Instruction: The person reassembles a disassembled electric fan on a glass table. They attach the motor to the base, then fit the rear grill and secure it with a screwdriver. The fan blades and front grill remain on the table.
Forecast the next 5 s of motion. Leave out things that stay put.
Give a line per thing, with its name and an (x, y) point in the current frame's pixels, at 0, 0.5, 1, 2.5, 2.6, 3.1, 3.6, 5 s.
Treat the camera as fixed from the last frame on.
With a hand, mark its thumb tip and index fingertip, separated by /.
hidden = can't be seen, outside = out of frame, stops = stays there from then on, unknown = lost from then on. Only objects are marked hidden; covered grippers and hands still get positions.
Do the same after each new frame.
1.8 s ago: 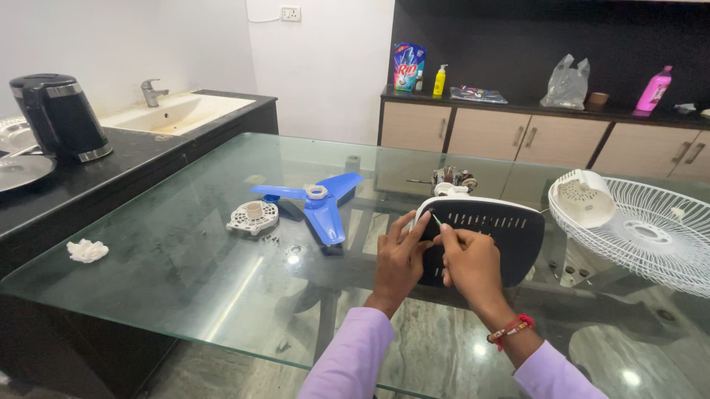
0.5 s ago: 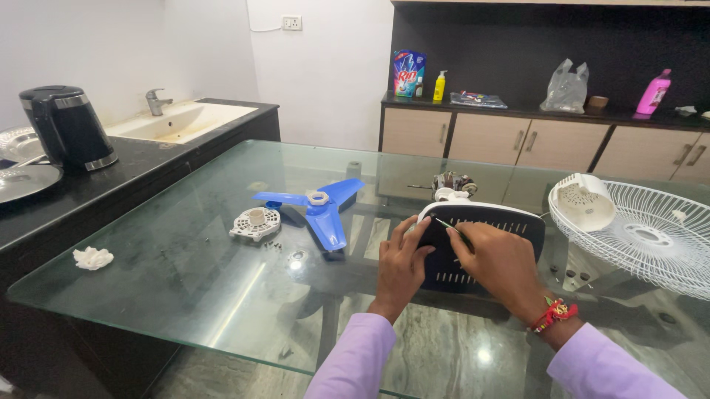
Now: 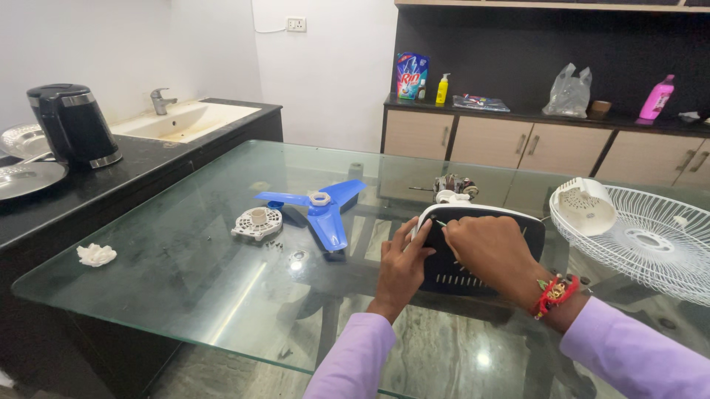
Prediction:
right hand: (448, 239)/(463, 239) (445, 233)/(453, 244) (448, 234)/(437, 242) (455, 247)/(459, 235) (455, 245)/(461, 239) (447, 228)/(445, 247) (461, 238)/(454, 250) (448, 250)/(455, 249)

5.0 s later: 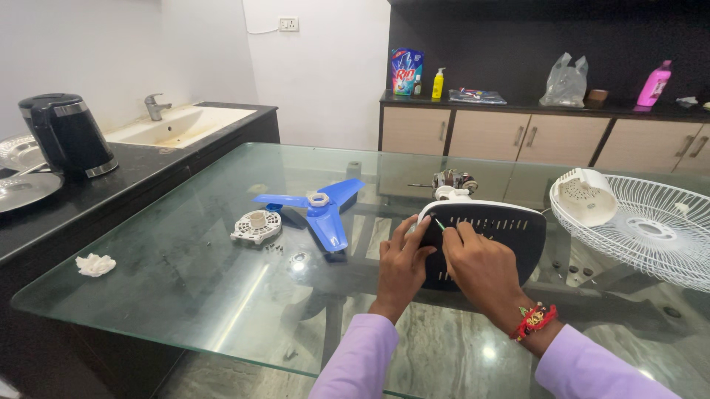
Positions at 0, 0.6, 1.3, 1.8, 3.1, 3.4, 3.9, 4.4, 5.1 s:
small green-handled screwdriver: (450, 236) (450, 236) (453, 236) (467, 233) (455, 231) (451, 229) (455, 234) (449, 235) (458, 234)
right hand: (449, 247)/(455, 246) (443, 246)/(455, 247) (448, 234)/(451, 246) (461, 238)/(466, 229) (451, 239)/(456, 226) (448, 237)/(458, 235) (444, 227)/(452, 235) (450, 230)/(441, 240) (454, 239)/(460, 232)

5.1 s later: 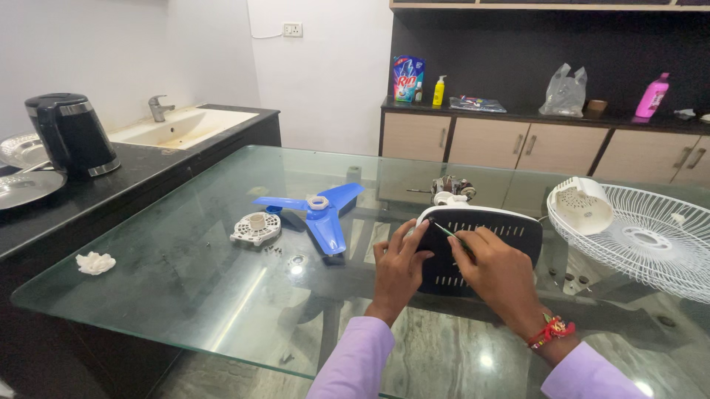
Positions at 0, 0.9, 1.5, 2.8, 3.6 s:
left hand: (429, 251)/(426, 223) (424, 250)/(413, 217) stops
right hand: (453, 244)/(459, 237) (437, 238)/(456, 245) (448, 240)/(439, 248) (451, 245)/(452, 231) (439, 242)/(447, 243)

